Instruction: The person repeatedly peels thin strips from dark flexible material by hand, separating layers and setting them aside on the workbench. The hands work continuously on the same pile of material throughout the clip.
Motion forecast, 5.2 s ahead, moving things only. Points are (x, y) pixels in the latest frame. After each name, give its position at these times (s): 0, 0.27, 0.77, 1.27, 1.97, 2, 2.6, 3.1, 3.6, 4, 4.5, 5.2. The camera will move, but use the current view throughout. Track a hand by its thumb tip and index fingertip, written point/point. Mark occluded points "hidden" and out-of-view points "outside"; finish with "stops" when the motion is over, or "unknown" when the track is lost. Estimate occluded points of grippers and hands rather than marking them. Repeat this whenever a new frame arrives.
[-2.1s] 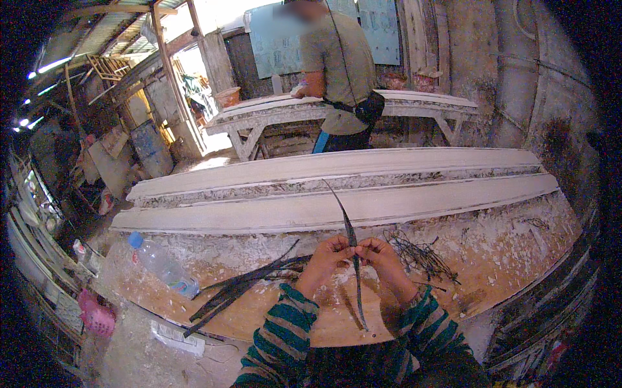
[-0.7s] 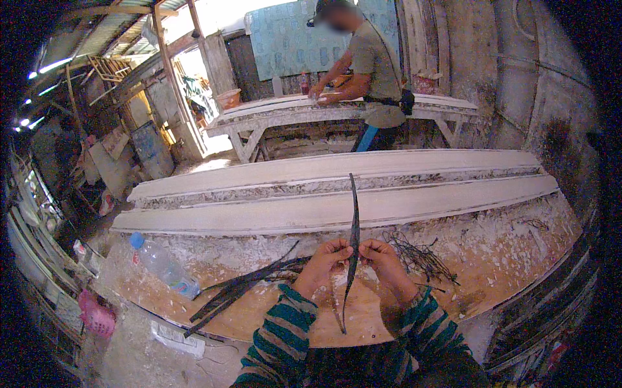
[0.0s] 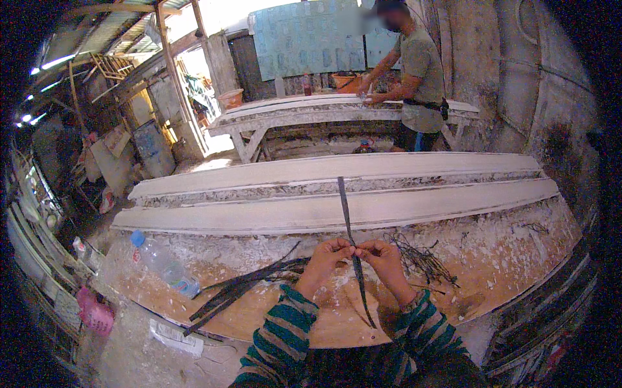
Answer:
dark flexible strip: (354, 251) (354, 251) (357, 251) (356, 249) (356, 248) (354, 247) (352, 243) (359, 238) (359, 233) (361, 232) (358, 222) (358, 221)
right hand: (358, 253)/(359, 249) (358, 255)/(358, 251) (364, 251)/(364, 251) (366, 250)/(365, 250) (363, 247)/(363, 242) (363, 248)/(363, 241) (361, 255)/(362, 246) (364, 250)/(368, 240) (356, 258)/(359, 246) (363, 253)/(368, 239) stops

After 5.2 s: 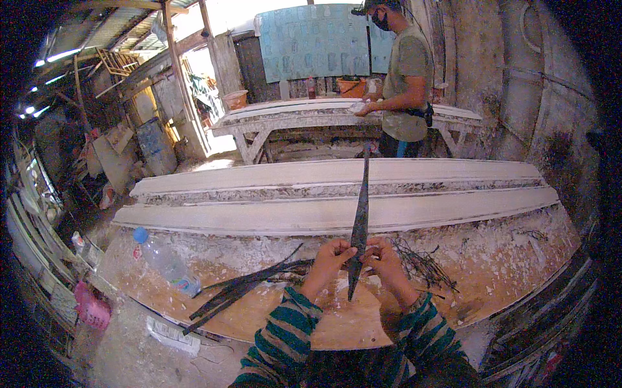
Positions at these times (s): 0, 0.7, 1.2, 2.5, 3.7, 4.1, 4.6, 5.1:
dark flexible strip: (361, 225) (354, 222) (356, 225) (358, 236) (343, 267) (345, 279) (355, 276) (357, 278)
left hand: (355, 249)/(352, 252) (352, 246)/(350, 248) (351, 243)/(350, 243) (358, 257)/(356, 246) (340, 239)/(339, 241) (353, 252)/(350, 250) (355, 253)/(351, 253) (356, 254)/(355, 253)
right hand: (361, 259)/(366, 245) (358, 261)/(362, 247) (357, 265)/(359, 251) (361, 260)/(361, 250) (348, 286)/(352, 282) (353, 267)/(356, 262) (359, 262)/(360, 260) (362, 255)/(365, 256)

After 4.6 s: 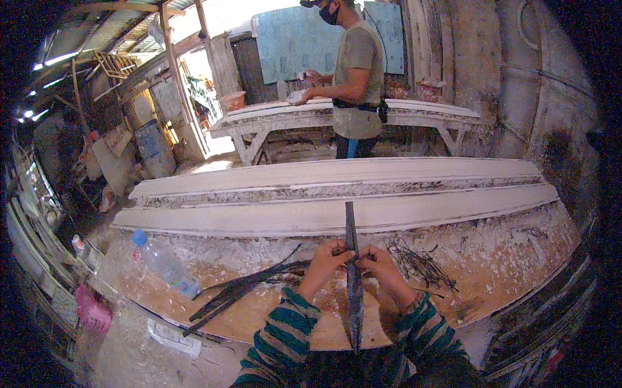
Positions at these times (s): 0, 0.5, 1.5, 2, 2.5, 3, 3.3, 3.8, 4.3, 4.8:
dark flexible strip: (354, 276) (356, 278) (343, 276) (353, 271) (352, 270) (353, 265) (353, 265) (354, 265) (353, 266) (311, 243)
left hand: (353, 253)/(349, 254) (355, 254)/(353, 253) (342, 241)/(343, 247) (355, 252)/(352, 254) (358, 255)/(355, 254) (357, 257)/(352, 260) (356, 259)/(353, 260) (358, 260)/(358, 257) (356, 257)/(360, 256) (287, 230)/(297, 223)

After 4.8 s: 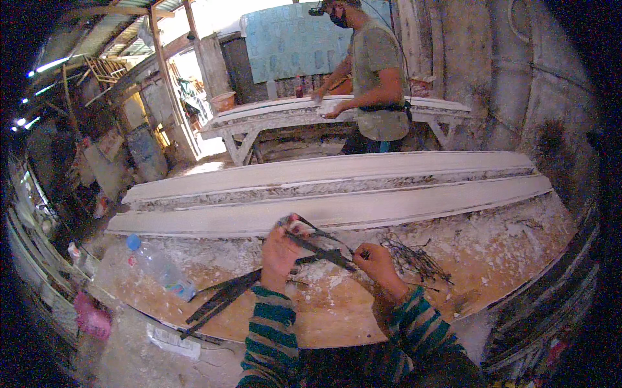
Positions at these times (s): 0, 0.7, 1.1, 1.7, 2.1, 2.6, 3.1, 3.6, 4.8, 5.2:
dark flexible strip: (303, 241) (245, 247) (236, 241) (341, 252) (347, 256) (350, 259) (352, 264) (351, 264) (320, 242) (255, 245)
left hand: (279, 229)/(289, 221) (210, 236)/(212, 231) (220, 229)/(226, 225) (347, 250)/(346, 247) (351, 255)/(351, 250) (350, 256)/(348, 252) (352, 254)/(349, 258) (350, 257)/(347, 260) (316, 243)/(319, 241) (224, 232)/(228, 232)
right hand: (357, 257)/(358, 257) (366, 253)/(370, 249) (370, 250)/(374, 246) (356, 252)/(355, 249) (354, 251)/(355, 252) (357, 256)/(361, 254) (357, 253)/(361, 253) (358, 254)/(361, 254) (361, 255)/(365, 253) (362, 255)/(367, 253)

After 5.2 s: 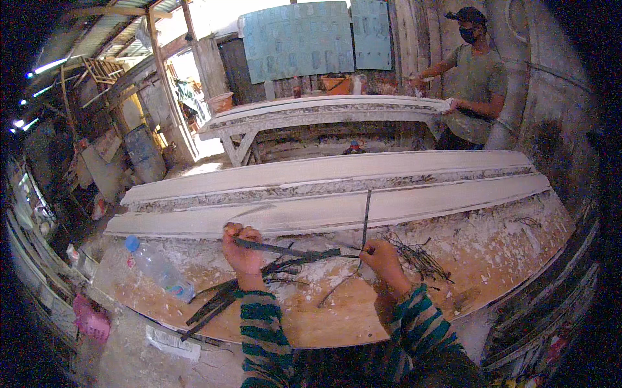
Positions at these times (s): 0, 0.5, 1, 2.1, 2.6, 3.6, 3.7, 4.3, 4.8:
dark flexible strip: (255, 245) (211, 254) (299, 242) (349, 256) (350, 256) (351, 260) stops
very thin dark strip: hidden (369, 237) (368, 241) (387, 220) stops
left hand: (224, 233)/(227, 233) (204, 240)/(203, 237) (292, 227)/(294, 228) (348, 253)/(346, 250) (348, 256)/(344, 254) (350, 257)/(348, 258) stops
right hand: (362, 255)/(367, 253) (369, 247)/(375, 246) (367, 241)/(373, 246) (353, 254)/(355, 254) (355, 255)/(360, 254) (355, 258)/(359, 256) (355, 256)/(361, 255) (354, 256)/(358, 256) (362, 251)/(366, 250)

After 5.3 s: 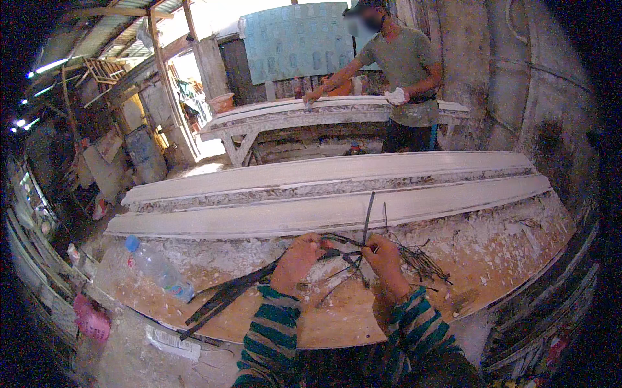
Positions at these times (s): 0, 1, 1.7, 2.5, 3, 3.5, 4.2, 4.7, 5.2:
dark flexible strip: (321, 239) (217, 249) (317, 256) (336, 240) (348, 236) (345, 234) (341, 202) (354, 210) (349, 208)
tapered narrow dark strip: hidden (359, 261) (348, 270) stops
left hand: (321, 247)/(325, 245) (199, 243)/(200, 237) (315, 245)/(326, 246) (316, 249)/(317, 242) (318, 251)/(319, 249) (319, 248)/(319, 244) (303, 231)/(302, 231) (346, 250)/(346, 250) (351, 254)/(351, 253)
right hand: (364, 250)/(369, 248) (364, 252)/(370, 249) (361, 244)/(362, 230) (391, 225)/(387, 236) (407, 219)/(399, 212) (395, 227)/(392, 207) (381, 235)/(376, 228) (356, 251)/(355, 252) (356, 253)/(356, 252)

